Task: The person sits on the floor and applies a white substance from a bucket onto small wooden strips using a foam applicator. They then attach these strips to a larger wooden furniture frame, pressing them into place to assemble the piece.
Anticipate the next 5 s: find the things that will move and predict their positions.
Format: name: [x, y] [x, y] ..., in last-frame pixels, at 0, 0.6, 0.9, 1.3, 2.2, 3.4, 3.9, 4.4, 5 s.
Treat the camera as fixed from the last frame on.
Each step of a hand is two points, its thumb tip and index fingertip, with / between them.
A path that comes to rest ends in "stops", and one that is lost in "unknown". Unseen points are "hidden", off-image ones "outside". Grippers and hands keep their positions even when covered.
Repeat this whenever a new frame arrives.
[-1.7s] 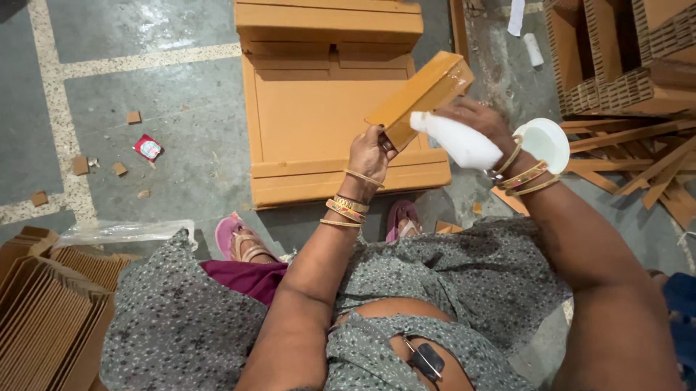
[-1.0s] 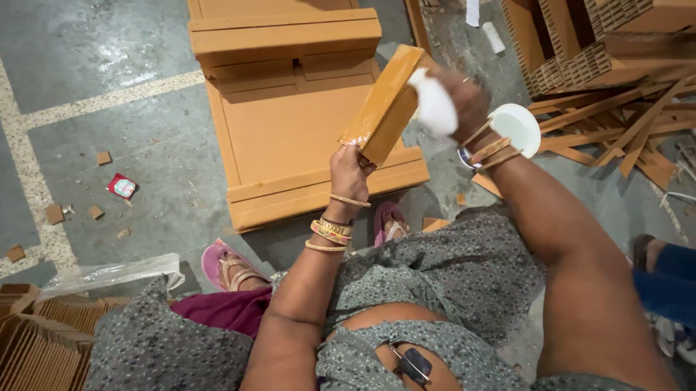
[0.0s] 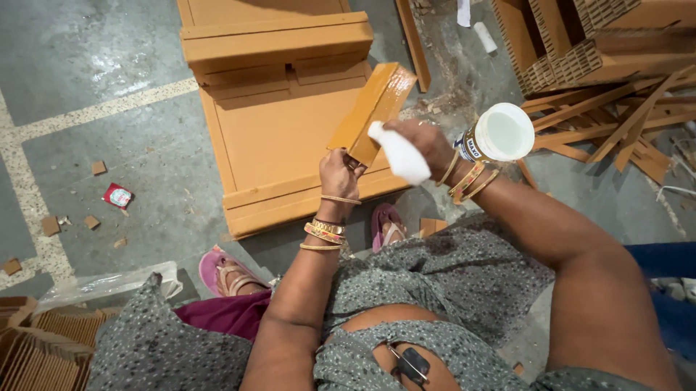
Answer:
white foam applicator: [400, 153] [460, 78] [458, 69] [434, 96] [476, 75] [389, 127] [445, 72] [388, 136] [401, 170]
brown angled strip: [373, 112] [391, 118] [399, 117] [393, 126] [398, 125] [402, 116] [391, 112] [377, 104] [371, 104]
left hand: [342, 147]/[350, 148] [361, 154]/[368, 154] [372, 157]/[379, 152] [373, 159]/[380, 152] [369, 157]/[377, 154] [373, 157]/[379, 148] [365, 153]/[371, 145] [342, 145]/[349, 142] [333, 147]/[337, 149]
right hand: [391, 148]/[385, 129] [447, 82]/[451, 61] [441, 82]/[447, 61] [421, 95]/[421, 85] [458, 82]/[464, 65] [378, 133]/[375, 114] [434, 75]/[431, 61] [379, 143]/[369, 121] [391, 162]/[368, 149]

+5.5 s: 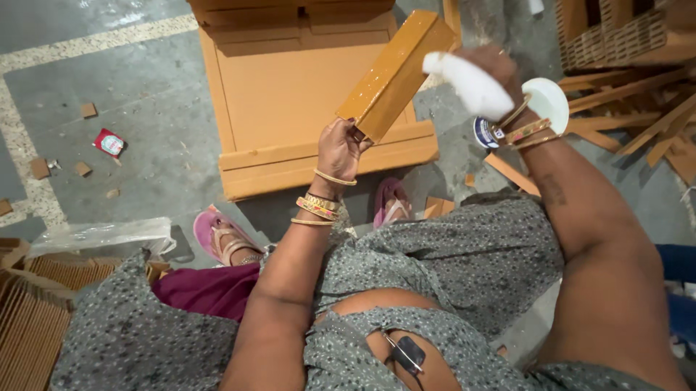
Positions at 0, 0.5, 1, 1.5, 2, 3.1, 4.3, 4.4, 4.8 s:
white foam applicator: [471, 85] [504, 44] [437, 93] [481, 91] [483, 118] [485, 117] [550, 155] [544, 142] [554, 112]
brown angled strip: [396, 76] [368, 66] [363, 85] [368, 93] [369, 139] [374, 136] [357, 125] stops
left hand: [349, 121]/[357, 119] [326, 109]/[331, 110] [324, 109]/[331, 106] [332, 111]/[329, 115] [330, 152]/[342, 144] [361, 143]/[376, 139] [445, 192]/[446, 184] [428, 206]/[425, 205] [426, 204]/[423, 200]
right hand: [448, 81]/[444, 58] [475, 45]/[479, 29] [424, 82]/[428, 78] [461, 92]/[468, 80] [467, 118]/[472, 108] [470, 118]/[475, 113] [532, 150]/[536, 148] [527, 139]/[535, 137] [539, 108]/[541, 110]

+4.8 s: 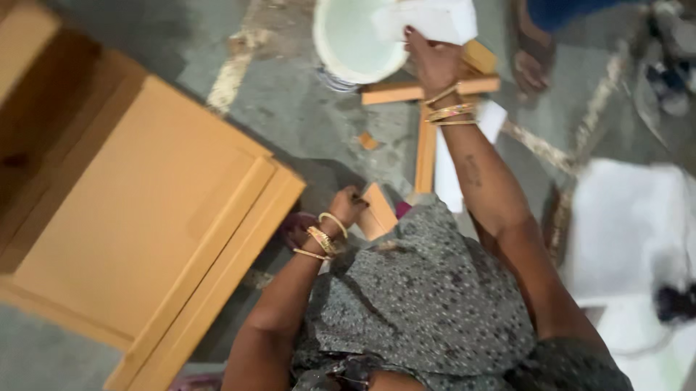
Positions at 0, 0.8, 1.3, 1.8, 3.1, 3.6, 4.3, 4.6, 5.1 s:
white foam applicator: [426, 21] [457, 3] outside outside [312, 134] [260, 238] [234, 356] [272, 352] [306, 305]
brown angled strip: [375, 212] [334, 144] [317, 84] [316, 91] [254, 280] [253, 278] [251, 271] [259, 253] [246, 283]
left hand: [366, 201]/[360, 197] [281, 165]/[286, 164] [284, 122]/[284, 144] [283, 132]/[285, 128] [254, 309]/[239, 285] [258, 299]/[242, 274] [268, 292]/[246, 266] [268, 293]/[241, 265] [248, 314]/[215, 281]
right hand: [406, 30]/[410, 27] [450, 7]/[443, 14] outside [409, 1]/outside [302, 174]/[290, 132] [259, 269]/[231, 234] [234, 367]/[187, 365] [254, 359]/[210, 363] [307, 305]/[240, 325]

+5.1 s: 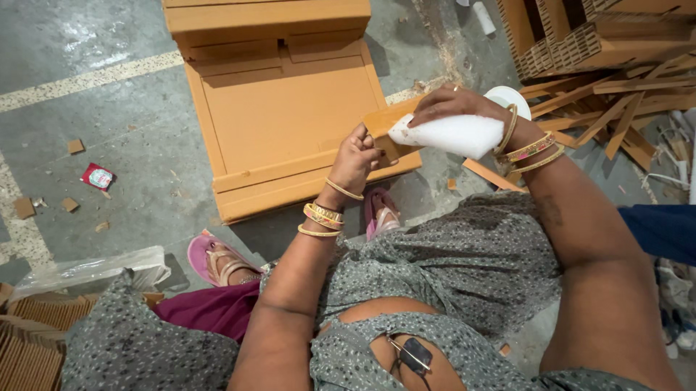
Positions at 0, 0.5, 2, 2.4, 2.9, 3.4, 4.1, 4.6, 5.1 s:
white foam applicator: [449, 134] [439, 138] [419, 123] [485, 60] [449, 87] [411, 140] [409, 155] [464, 84] [488, 47]
brown angled strip: [411, 122] [403, 114] [390, 90] [404, 96] [392, 98] [381, 97] [383, 90] [397, 100] [413, 106]
left hand: [382, 152]/[385, 120] [358, 128]/[367, 116] [361, 129]/[365, 113] [371, 132]/[376, 119] [365, 133]/[372, 123] [356, 137]/[356, 133] [357, 131]/[362, 119] [366, 132]/[372, 119] [381, 148]/[381, 122]
right hand: [439, 145]/[410, 124] [425, 141]/[404, 122] [411, 118]/[409, 93] [468, 68]/[474, 44] [429, 100]/[430, 78] [399, 146]/[383, 130] [400, 148]/[381, 133] [450, 82]/[448, 68] [464, 61]/[472, 40]

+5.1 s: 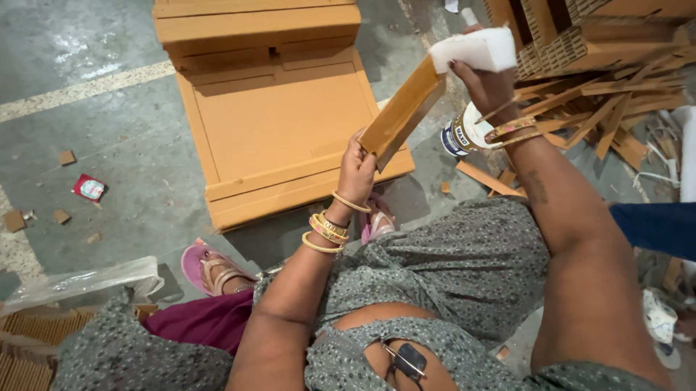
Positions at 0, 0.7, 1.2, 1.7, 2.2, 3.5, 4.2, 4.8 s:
white foam applicator: [475, 51] [388, 147] [471, 50] [396, 113] [396, 153] [499, 69] [501, 114] [491, 176]
brown angled strip: [403, 110] [408, 102] [407, 108] [386, 112] [375, 103] [385, 108] [400, 77] [336, 117]
left hand: [374, 152]/[373, 126] [372, 154]/[370, 129] [369, 152]/[368, 125] [359, 145]/[361, 126] [331, 135]/[333, 138] [342, 143]/[343, 140] [359, 104]/[362, 107] [295, 146]/[301, 141]
right hand: [453, 65]/[460, 44] [378, 144]/[375, 117] [460, 56]/[474, 28] [388, 127]/[381, 100] [392, 156]/[363, 145] [464, 80]/[461, 68] [459, 120]/[454, 119] [482, 168]/[485, 165]

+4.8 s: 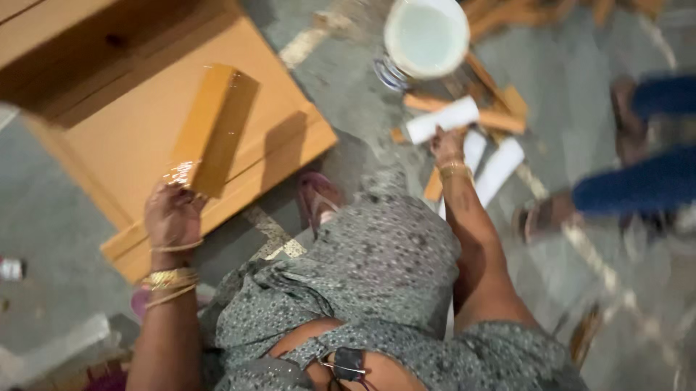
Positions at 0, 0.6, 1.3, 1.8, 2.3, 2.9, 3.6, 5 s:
white foam applicator: [442, 119] [351, 131] stops
brown angled strip: [213, 130] [137, 165] [169, 155] [177, 189] [169, 194] [170, 196] [170, 198] [170, 214]
left hand: [175, 188]/[179, 179] [115, 217]/[111, 207] [126, 193]/[129, 173] [143, 224]/[154, 213] [157, 213]/[156, 230] [159, 208]/[153, 228] [157, 216]/[156, 236] [190, 236]/[174, 225]
right hand: [434, 105]/[438, 100] [266, 51]/[266, 53] [215, 107]/[213, 111] [225, 166]/[220, 168] [226, 193]/[218, 175] [218, 195]/[217, 181] [219, 195]/[215, 181] [245, 188]/[252, 166]

